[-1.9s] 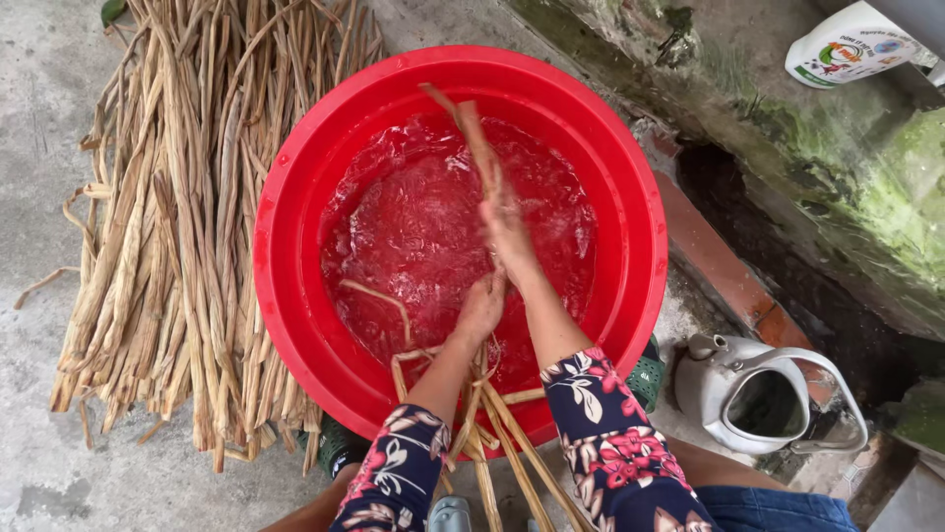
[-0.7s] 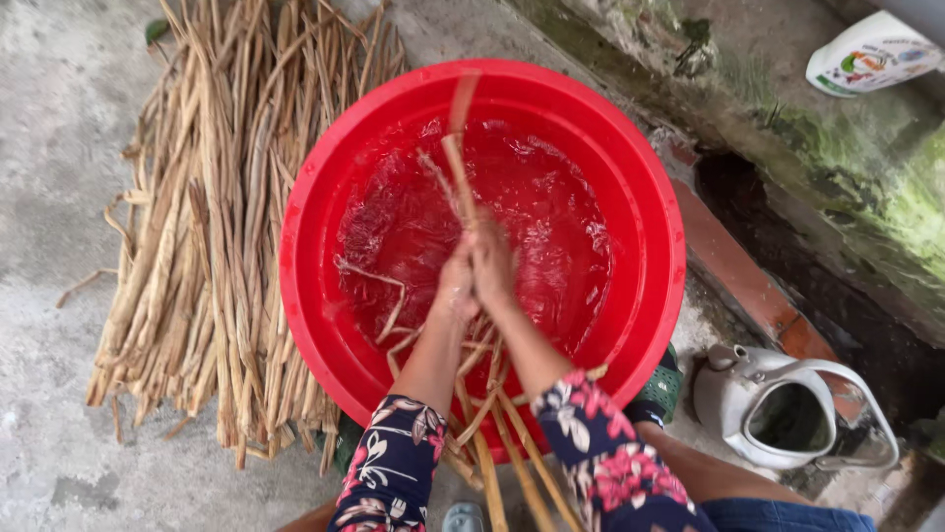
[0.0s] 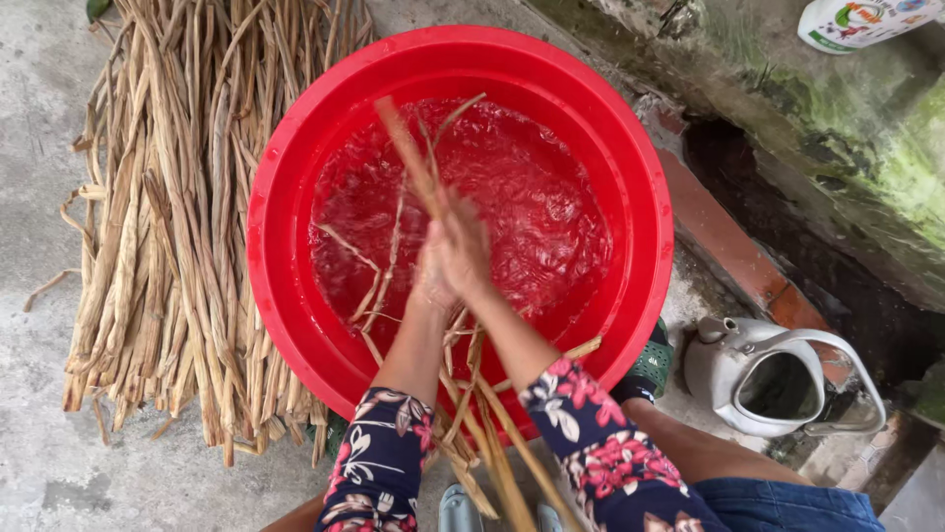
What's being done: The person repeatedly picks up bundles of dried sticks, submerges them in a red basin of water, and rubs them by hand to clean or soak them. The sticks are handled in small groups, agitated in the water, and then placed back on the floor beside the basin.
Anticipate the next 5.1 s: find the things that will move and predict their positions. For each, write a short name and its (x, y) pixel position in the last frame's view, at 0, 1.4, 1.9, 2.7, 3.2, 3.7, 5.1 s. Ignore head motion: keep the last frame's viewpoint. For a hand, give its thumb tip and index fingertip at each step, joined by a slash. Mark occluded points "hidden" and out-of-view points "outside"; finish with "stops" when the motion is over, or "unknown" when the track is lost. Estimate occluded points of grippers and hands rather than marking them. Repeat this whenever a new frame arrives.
bundle of wet tan stalks: (455, 288) (453, 270) (463, 250) (476, 256) (453, 253) (480, 244) (466, 213)
left hand: (430, 230)/(442, 201) (419, 224)/(453, 233) (443, 217)/(478, 217) (464, 238)/(428, 224) (431, 236)/(452, 255) (445, 218)/(445, 212) (471, 240)/(489, 241)
right hand: (431, 218)/(434, 181) (456, 236)/(448, 241) (458, 235)/(465, 212) (450, 259)/(477, 236) (438, 252)/(454, 224) (511, 214)/(510, 216) (469, 258)/(496, 229)

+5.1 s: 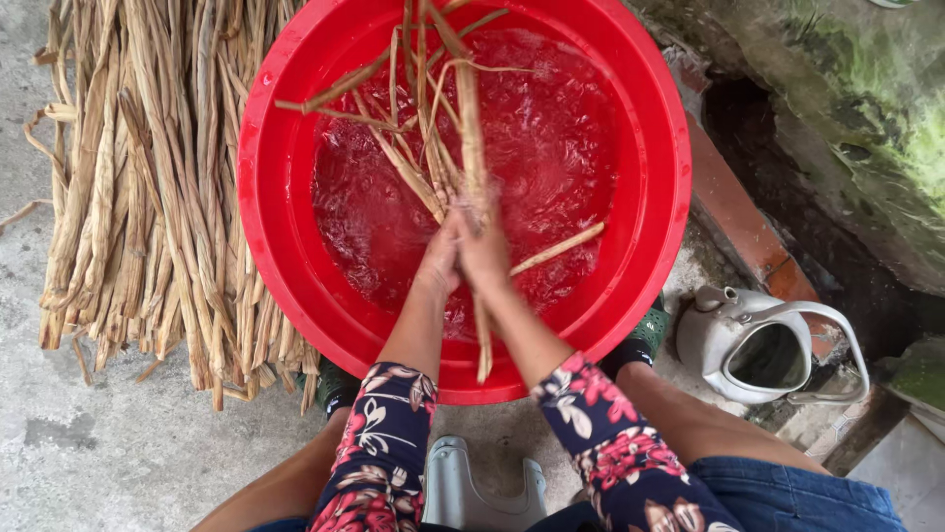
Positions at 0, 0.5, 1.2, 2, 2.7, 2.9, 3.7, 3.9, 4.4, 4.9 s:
bundle of wet tan stalks: (461, 170) (463, 153) (473, 161) (460, 151) (461, 152) (470, 145) (449, 131) (449, 138) (461, 141) (452, 159)
left hand: (465, 199)/(483, 202) (453, 195)/(488, 214) (488, 259)/(477, 245) (471, 242)/(457, 239) (442, 194)/(445, 179) (447, 209)/(433, 212) (448, 202)/(476, 205) (457, 206)/(493, 208) (477, 206)/(495, 211) (482, 217)/(479, 237)
right hand: (461, 219)/(491, 190) (477, 197)/(472, 190) (495, 244)/(507, 236) (484, 248)/(515, 228) (478, 238)/(486, 226) (501, 217)/(505, 209) (460, 220)/(458, 213) (488, 197)/(484, 199) (485, 202)/(478, 216) (511, 201)/(523, 195)

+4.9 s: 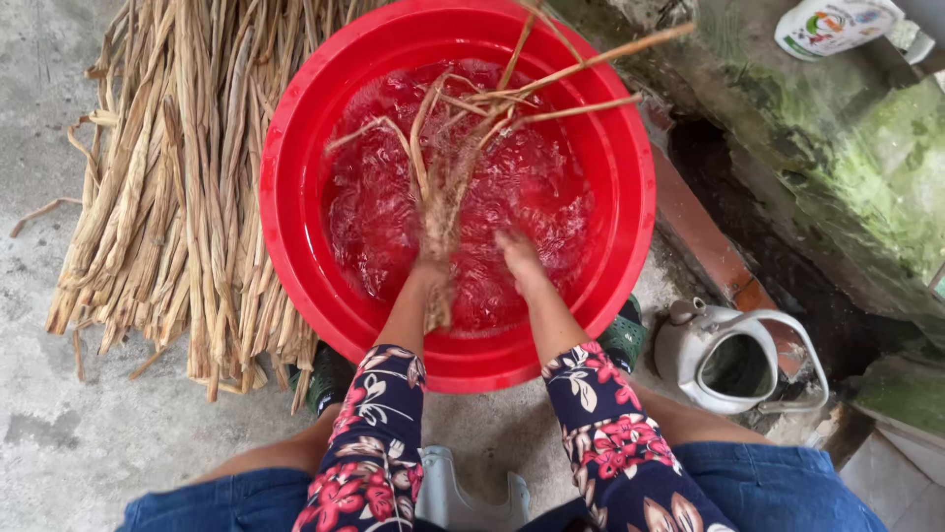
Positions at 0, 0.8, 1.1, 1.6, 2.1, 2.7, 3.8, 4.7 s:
bundle of wet tan stalks: (443, 185) (512, 220) (463, 219) (515, 267) (429, 204) (432, 202) (509, 254) (455, 237)
left hand: (468, 237)/(465, 257) (476, 336)/(471, 327) (453, 273)/(452, 288) (478, 373)/(470, 360) (437, 268)/(430, 287) (437, 287)/(439, 280) (483, 372)/(451, 393) (463, 330)/(447, 349)
right hand: (496, 224)/(507, 222) (555, 137)/(533, 147) (466, 201)/(440, 200) (535, 154)/(525, 158) (416, 215)/(411, 218) (450, 215)/(445, 187) (516, 153)/(513, 156) (447, 187)/(451, 181)

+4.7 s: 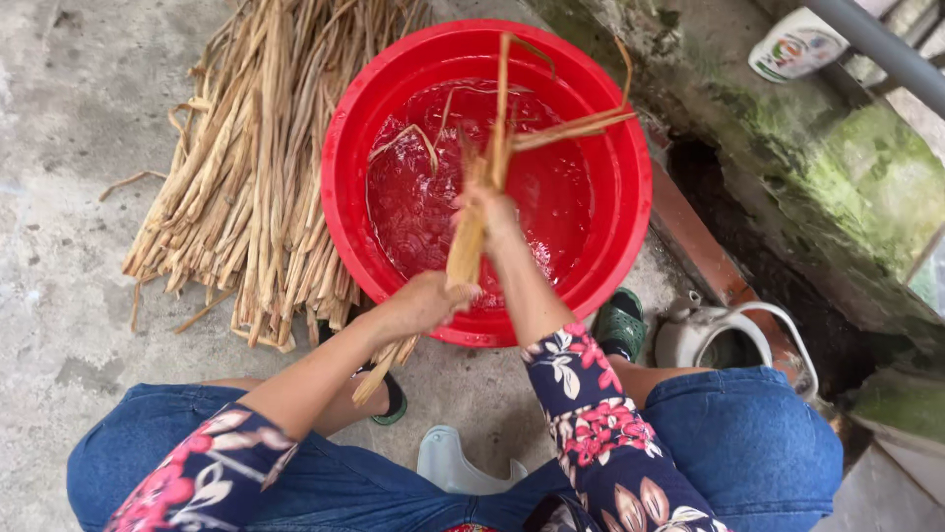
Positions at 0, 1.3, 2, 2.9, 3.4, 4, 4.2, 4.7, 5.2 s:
bundle of wet tan stalks: (475, 222) (454, 144) (442, 152) (435, 179) (521, 208) (465, 221) (444, 166) (465, 176) (498, 192)
left hand: (478, 296)/(462, 316) (466, 206)/(467, 197) (449, 219)/(440, 207) (436, 253)/(437, 256) (522, 300)/(507, 288) (417, 287)/(414, 253) (418, 223)/(408, 189) (434, 245)/(418, 247) (513, 289)/(499, 272)
right hand: (470, 183)/(474, 181) (508, 225)/(498, 217) (524, 224)/(543, 211) (531, 224)/(543, 202) (503, 218)/(497, 220) (651, 163)/(612, 164) (585, 187)/(559, 201) (537, 225)/(543, 226) (484, 235)/(481, 235)

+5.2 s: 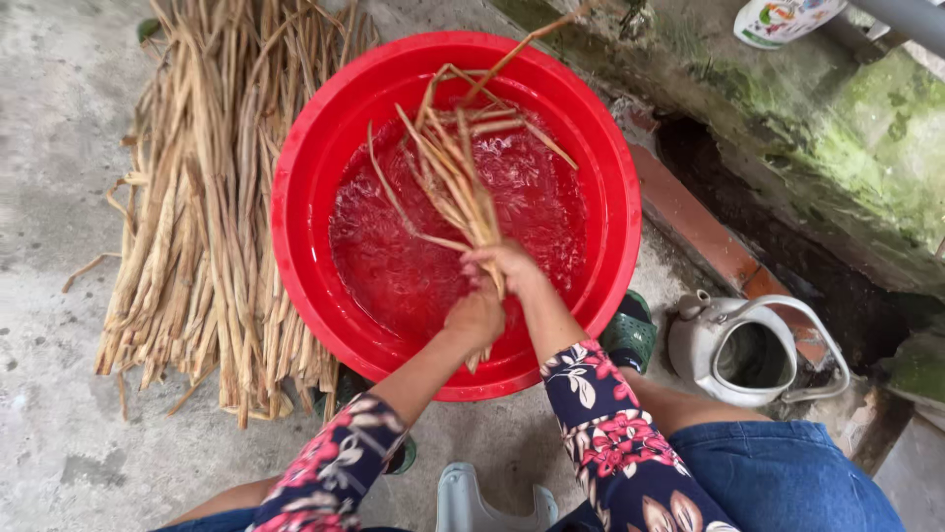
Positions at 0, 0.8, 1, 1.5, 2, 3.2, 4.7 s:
bundle of wet tan stalks: (472, 207) (372, 197) (389, 192) (440, 193) (402, 191) (466, 208) (463, 204)
left hand: (503, 311)/(487, 293) (393, 271)/(399, 251) (412, 251)/(419, 220) (470, 235)/(475, 221) (452, 208)/(458, 196) (479, 271)/(493, 273) (467, 277)/(448, 283)
right hand: (465, 253)/(463, 252) (507, 129)/(479, 133) (463, 188)/(432, 175) (483, 204)/(453, 217) (511, 325)/(504, 239) (461, 229)/(433, 215) (473, 280)/(477, 286)

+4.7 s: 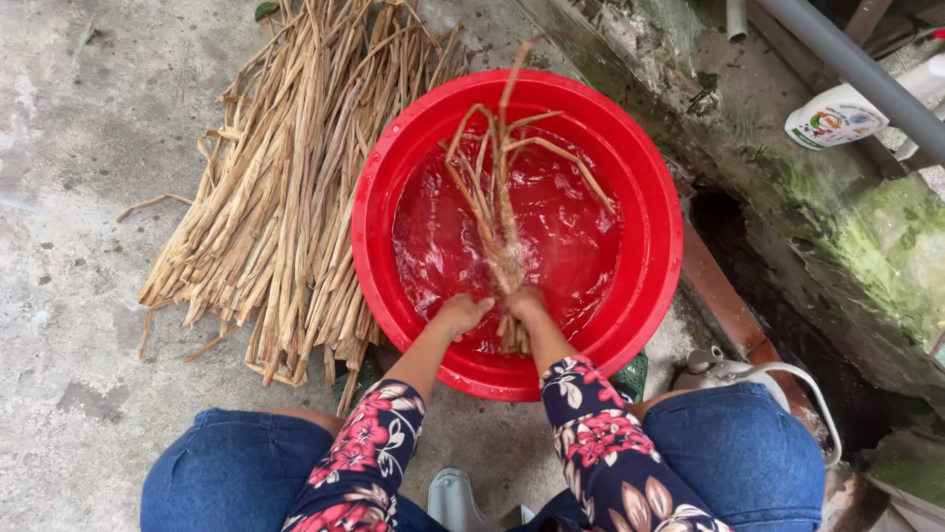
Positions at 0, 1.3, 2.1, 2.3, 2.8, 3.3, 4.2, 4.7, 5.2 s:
bundle of wet tan stalks: (502, 229) hidden (88, 415) stops
bundle of dry straight tan stalks: hidden hidden hidden hidden hidden (191, 148) (314, 190) (241, 181) (451, 79)
right hand: (497, 300)/(499, 307) (536, 253)/(527, 241) (496, 310)/(492, 302) (488, 323)/(483, 318) (483, 332)/(477, 328) (477, 317)/(469, 314) (477, 328)/(470, 323) (473, 324)/(465, 320) (510, 293)/(501, 287)

